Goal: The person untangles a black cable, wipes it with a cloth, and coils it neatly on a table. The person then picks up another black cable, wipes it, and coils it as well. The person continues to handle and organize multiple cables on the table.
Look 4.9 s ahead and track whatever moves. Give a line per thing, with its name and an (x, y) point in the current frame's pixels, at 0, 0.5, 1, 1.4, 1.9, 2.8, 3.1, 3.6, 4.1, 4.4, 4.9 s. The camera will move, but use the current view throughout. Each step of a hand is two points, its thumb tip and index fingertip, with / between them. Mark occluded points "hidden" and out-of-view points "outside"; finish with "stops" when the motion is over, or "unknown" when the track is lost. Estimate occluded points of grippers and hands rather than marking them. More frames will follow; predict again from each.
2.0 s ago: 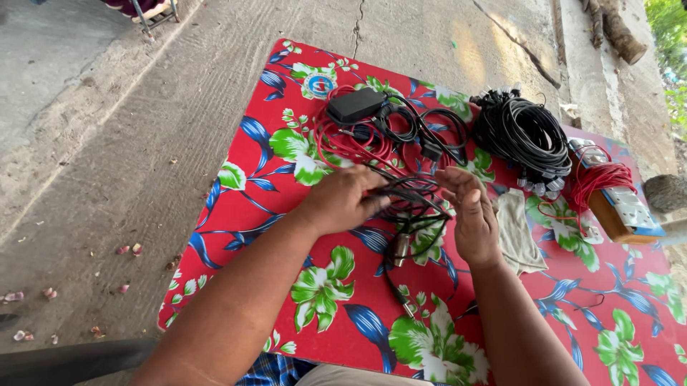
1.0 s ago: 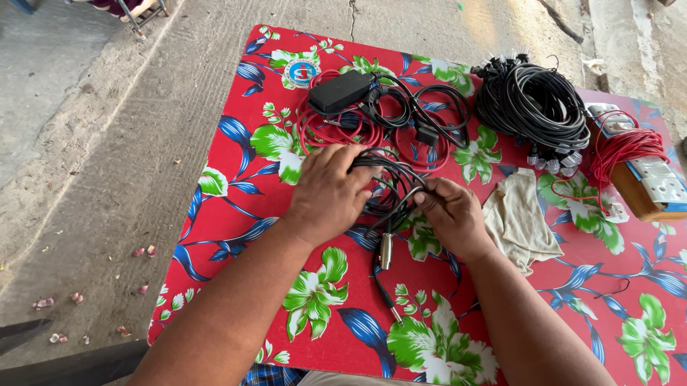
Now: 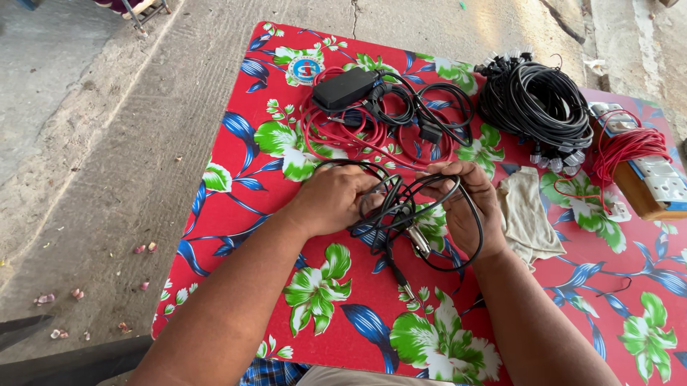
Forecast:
black audio cable with silver connectors: (403, 206) (330, 122) (387, 172) (385, 177) (341, 173) (352, 171) (348, 169) (335, 171) (351, 162) (348, 169) (403, 169)
left hand: (387, 197)/(377, 189) (217, 96)/(226, 102) (354, 162)/(351, 167) (351, 170)/(353, 177) (237, 94)/(237, 98) (305, 116)/(298, 113) (250, 92)/(245, 89) (413, 237)/(407, 191) (386, 202)/(387, 192) (399, 219)/(402, 212) (366, 173)/(365, 166)
right hand: (448, 183)/(446, 172) (478, 165)/(477, 164) (443, 204)/(476, 160) (429, 197)/(433, 179) (447, 177)/(454, 166) (427, 203)/(427, 189) (446, 182)/(455, 176) (398, 234)/(419, 191) (445, 218)/(438, 204) (420, 232)/(438, 199) (621, 163)/(614, 186)

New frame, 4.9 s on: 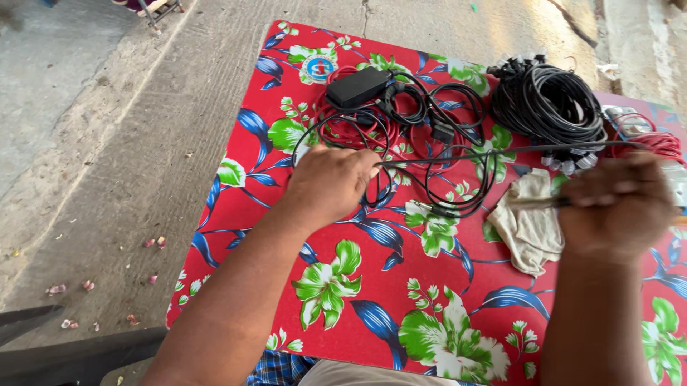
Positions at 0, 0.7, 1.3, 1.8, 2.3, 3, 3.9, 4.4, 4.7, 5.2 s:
black audio cable with silver connectors: (413, 166) (418, 186) (411, 184) (434, 165) (410, 174) (447, 179) (445, 192) (459, 178) (464, 182) (478, 176)
left hand: (376, 170)/(375, 163) (401, 187)/(390, 182) (420, 225)/(410, 212) (322, 139)/(316, 136) (243, 82)/(258, 89) (370, 161)/(366, 160) (382, 184)/(382, 184) (370, 180)/(358, 156) (354, 178)/(352, 173) (378, 182)/(381, 177)
right hand: (633, 164)/(626, 186) (494, 202)/(486, 202) (431, 218)/(423, 213) outside (642, 160)/(647, 157) (546, 169)/(538, 177) (461, 189)/(453, 183) (516, 160)/(519, 159) (519, 160)/(535, 145) (459, 186)/(457, 189)

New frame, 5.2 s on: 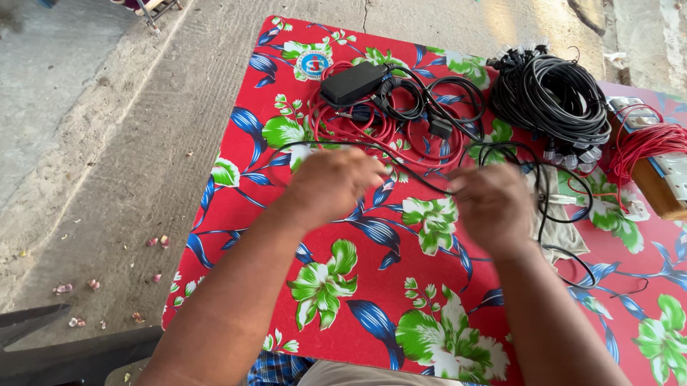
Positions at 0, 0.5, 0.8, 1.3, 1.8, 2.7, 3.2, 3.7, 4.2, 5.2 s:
black audio cable with silver connectors: (478, 172) (528, 188) (488, 179) (530, 199) (505, 177) (496, 178) (482, 170) (493, 162) (513, 182) (504, 177)
left hand: (376, 180)/(379, 175) (402, 206)/(399, 197) (371, 159)/(364, 156) (401, 193)/(400, 189) (349, 155)/(346, 150) (347, 156)/(345, 155) (364, 171)/(365, 162) (334, 141)/(328, 142) (390, 189)/(377, 192) (381, 185)/(379, 175)
right hand: (459, 182)/(457, 185) (415, 222)/(426, 180) (501, 160)/(494, 160) (421, 221)/(434, 183) (586, 132)/(566, 145) (532, 150)/(552, 127) (486, 166)/(479, 168) (504, 155)/(510, 148) (402, 234)/(404, 205) (671, 169)/(631, 191)

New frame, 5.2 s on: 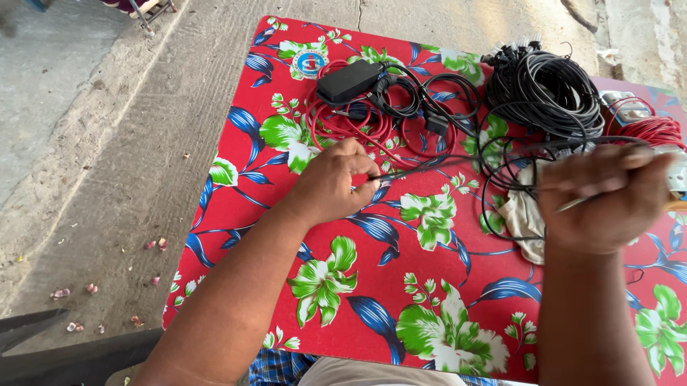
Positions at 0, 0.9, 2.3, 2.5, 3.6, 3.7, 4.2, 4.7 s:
black audio cable with silver connectors: (499, 174) (510, 191) (497, 184) (503, 182) (501, 189) (501, 190) (491, 173) (511, 194)
left hand: (378, 184)/(376, 174) (399, 229)/(413, 205) (405, 199)/(411, 172) (405, 186)/(406, 193) (395, 171)/(407, 178) (394, 170)/(406, 182) (382, 166)/(406, 156) (370, 199)/(414, 163)
right hand: (662, 164)/(623, 186) (420, 202)/(418, 198) (504, 194)/(484, 221) (489, 174)/(468, 195) (466, 181)/(444, 192) (470, 179)/(447, 194) (510, 175)/(489, 191) (441, 198)/(429, 211)

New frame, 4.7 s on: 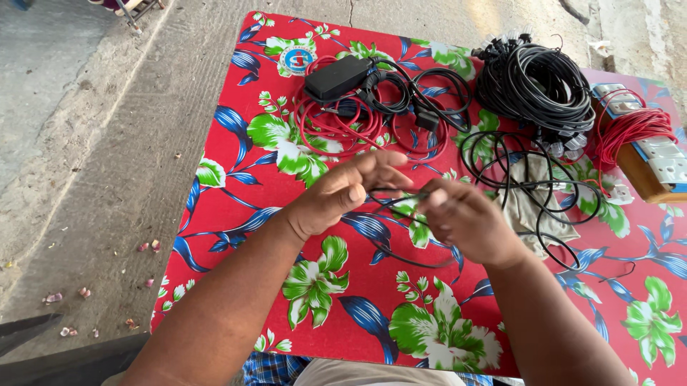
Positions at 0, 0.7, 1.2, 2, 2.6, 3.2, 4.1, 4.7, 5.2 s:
black audio cable with silver connectors: (505, 191) (518, 185) (474, 184) (388, 186) (374, 197) (375, 208) (361, 168) (342, 166) (313, 151)
left hand: (361, 199)/(406, 161) (388, 197)/(380, 219) (275, 98)/(284, 106) (401, 218)/(412, 168) (352, 173)/(356, 165) (375, 174)/(366, 169) (279, 113)/(281, 98) (242, 149)/(241, 110) (423, 200)/(428, 147)
right hand: (434, 196)/(422, 209) (406, 205)/(409, 187) (478, 173)/(498, 147) (403, 222)/(406, 203) (451, 176)/(454, 172) (399, 222)/(403, 206) (559, 138)/(529, 148) (511, 150)/(489, 151) (512, 136)/(500, 152)

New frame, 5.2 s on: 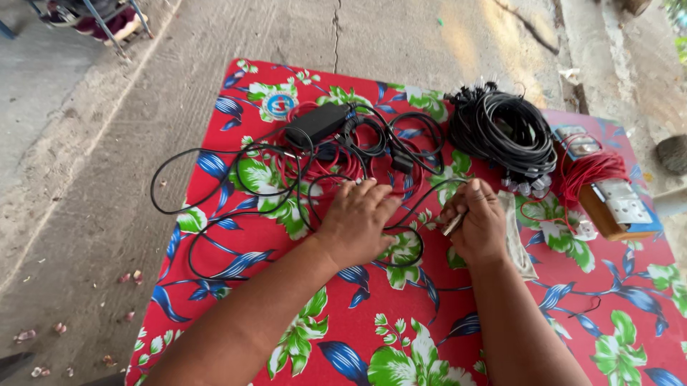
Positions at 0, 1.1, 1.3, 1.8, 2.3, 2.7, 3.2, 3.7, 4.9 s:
black audio cable with silver connectors: (295, 198) (286, 212) (292, 215) (311, 218) (309, 220) (312, 215) (316, 216) (321, 234) (402, 234)
left hand: (399, 242)/(400, 193) (362, 177)/(361, 170) (378, 191)/(371, 191) (406, 223)/(401, 211) (401, 212)/(404, 206) (395, 215)/(392, 192) (391, 225)/(392, 219) (415, 251)/(420, 244) (395, 208)/(397, 197)
right hand: (478, 179)/(468, 193) (469, 196)/(460, 205) (441, 215)/(440, 218) (418, 213)/(418, 211) (442, 213)/(425, 230) (550, 178)/(538, 191) (525, 196)/(505, 218) (438, 215)/(427, 225) (470, 199)/(450, 223)

